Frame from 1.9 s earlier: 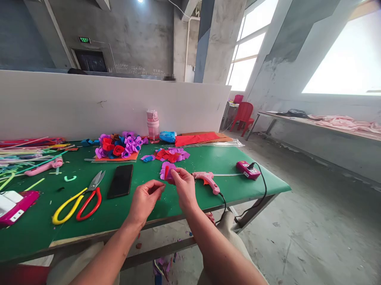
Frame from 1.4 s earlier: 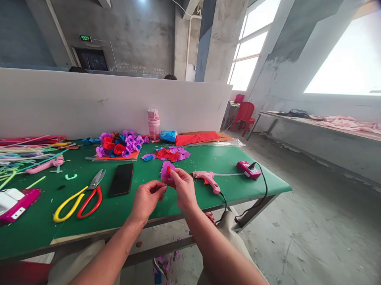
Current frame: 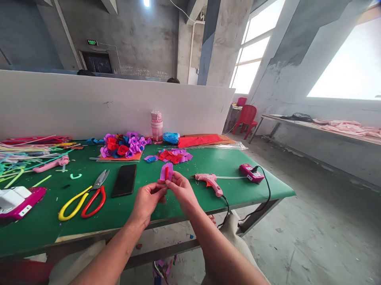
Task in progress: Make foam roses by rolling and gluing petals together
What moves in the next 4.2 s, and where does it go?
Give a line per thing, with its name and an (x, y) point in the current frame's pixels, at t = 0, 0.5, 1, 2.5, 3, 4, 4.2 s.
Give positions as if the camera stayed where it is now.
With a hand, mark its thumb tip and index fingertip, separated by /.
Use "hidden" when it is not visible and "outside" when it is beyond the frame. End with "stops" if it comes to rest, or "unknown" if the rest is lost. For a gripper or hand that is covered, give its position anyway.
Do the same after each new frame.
purple and red foam rosebud on wire stem: (167, 173) (163, 178) (153, 184) (159, 176) (159, 176) (153, 179) (152, 180)
left hand: (170, 187)/(168, 189) (152, 177)/(157, 178) (152, 185)/(153, 184) (161, 183)/(162, 182) (161, 183)/(162, 183) (159, 184)/(158, 185) (158, 185)/(158, 186)
right hand: (165, 179)/(163, 175) (162, 186)/(162, 179) (156, 189)/(157, 188) (162, 184)/(165, 186) (162, 184)/(164, 186) (157, 187)/(160, 191) (157, 188)/(159, 192)

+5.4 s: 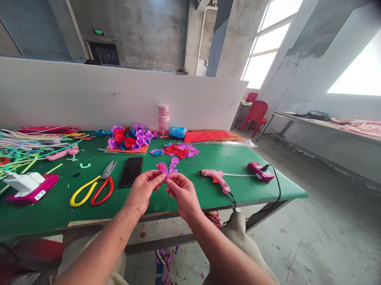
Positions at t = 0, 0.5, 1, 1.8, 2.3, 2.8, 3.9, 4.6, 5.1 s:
purple and red foam rosebud on wire stem: (163, 169) (159, 183) (161, 187) (167, 171) (166, 174) (165, 172) (168, 167) (171, 166) (171, 168)
left hand: (167, 175)/(166, 176) (161, 182)/(166, 179) (156, 188)/(165, 189) (156, 179)/(164, 175) (167, 177)/(169, 180) (167, 176)/(169, 175) (171, 177)/(171, 178) (173, 180)/(169, 181) (173, 180)/(169, 182)
right hand: (167, 179)/(169, 179) (167, 189)/(165, 188) (165, 191)/(164, 190) (171, 179)/(172, 179) (169, 184)/(170, 185) (167, 181)/(169, 180) (172, 173)/(171, 176) stops

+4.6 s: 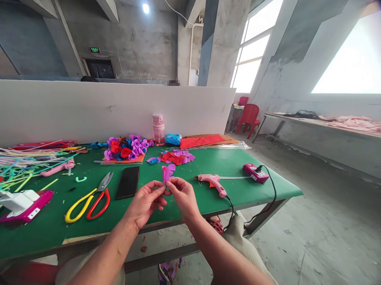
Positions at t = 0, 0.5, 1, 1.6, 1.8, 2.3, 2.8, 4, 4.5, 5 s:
left hand: (168, 187)/(165, 189) (168, 188)/(165, 190) (168, 188)/(164, 190) (171, 187)/(167, 190) (172, 187)/(168, 190) (172, 187)/(169, 191) (173, 188)/(168, 191) (175, 192)/(170, 195) stops
right hand: (167, 182)/(166, 184) (167, 182)/(167, 186) (168, 184)/(168, 187) (166, 184)/(169, 187) (167, 184)/(168, 186) (168, 185)/(168, 186) (166, 186)/(166, 187) (165, 189)/(168, 190) (166, 186)/(166, 189) (166, 191)/(167, 189)

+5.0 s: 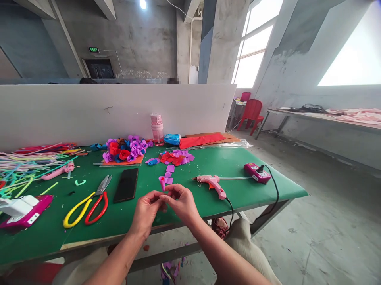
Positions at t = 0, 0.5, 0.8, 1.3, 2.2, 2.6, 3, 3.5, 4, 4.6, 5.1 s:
purple and red foam rosebud on wire stem: (163, 182) (182, 187) (194, 186) (191, 178) (179, 177) (164, 180) (157, 181) stops
pink hot glue gun: (213, 182) (213, 182) (213, 182) (213, 182) (213, 181) (206, 178) (192, 183) (182, 183) (180, 186) stops
left hand: (169, 196)/(168, 198) (184, 201)/(182, 203) (196, 202)/(193, 203) (200, 194)/(194, 197) (187, 193)/(182, 195) (171, 190)/(166, 194) (163, 191)/(157, 194) stops
right hand: (162, 196)/(164, 192) (186, 191)/(183, 184) (193, 193)/(192, 192) (200, 186)/(195, 189) (218, 188)/(222, 190) (210, 184)/(212, 188) (194, 188)/(187, 193) (181, 190)/(183, 188) (181, 195)/(181, 197) (180, 196)/(181, 193) (180, 196)/(181, 193)

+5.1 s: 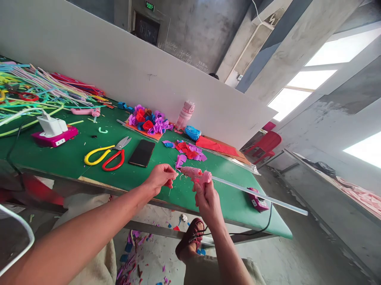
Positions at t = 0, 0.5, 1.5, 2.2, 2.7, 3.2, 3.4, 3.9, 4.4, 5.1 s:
purple and red foam rosebud on wire stem: (179, 162) (179, 163) (182, 160) (188, 163) (187, 165) (184, 164) (188, 164) (188, 165) (183, 167) (186, 167)
pink hot glue gun: (198, 176) (198, 176) (222, 184) (223, 189) stops
left hand: (180, 174)/(174, 174) (181, 174)/(174, 175) (185, 172)/(178, 173) (190, 177)/(182, 177) (189, 178)/(181, 179) (188, 177)/(180, 178) (190, 177)/(180, 177) (189, 175)/(183, 171) (187, 176)/(184, 177) (184, 172)/(181, 175)
right hand: (197, 184)/(195, 182) (197, 185)/(196, 182) (219, 188)/(222, 195) (194, 169)/(189, 171) (190, 170)/(186, 166) (191, 172)/(187, 176) (188, 173)/(180, 175) (185, 175)/(181, 178) (182, 178)/(177, 183) (187, 178)/(181, 182)

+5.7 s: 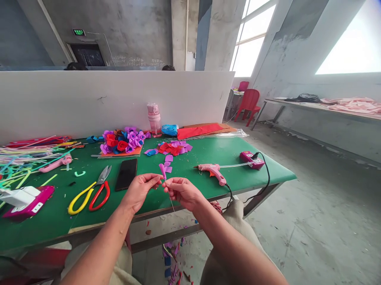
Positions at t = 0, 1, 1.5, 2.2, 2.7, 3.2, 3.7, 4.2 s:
purple and red foam rosebud on wire stem: (163, 171) (167, 165) (166, 163) (165, 166) (161, 164) (169, 169) (160, 167) (165, 168)
left hand: (163, 177)/(164, 179) (163, 178)/(162, 181) (156, 173)/(147, 187) (168, 182)/(164, 184) (167, 181)/(163, 183) (173, 183)/(171, 186) (167, 180)/(164, 185) (169, 182)/(167, 187)
right hand: (165, 183)/(165, 187) (168, 175)/(166, 179) (163, 175)/(167, 178) (165, 178)/(163, 182) (168, 173)/(167, 177) (165, 176)/(167, 182) (172, 170)/(172, 175) (165, 175)/(164, 178)

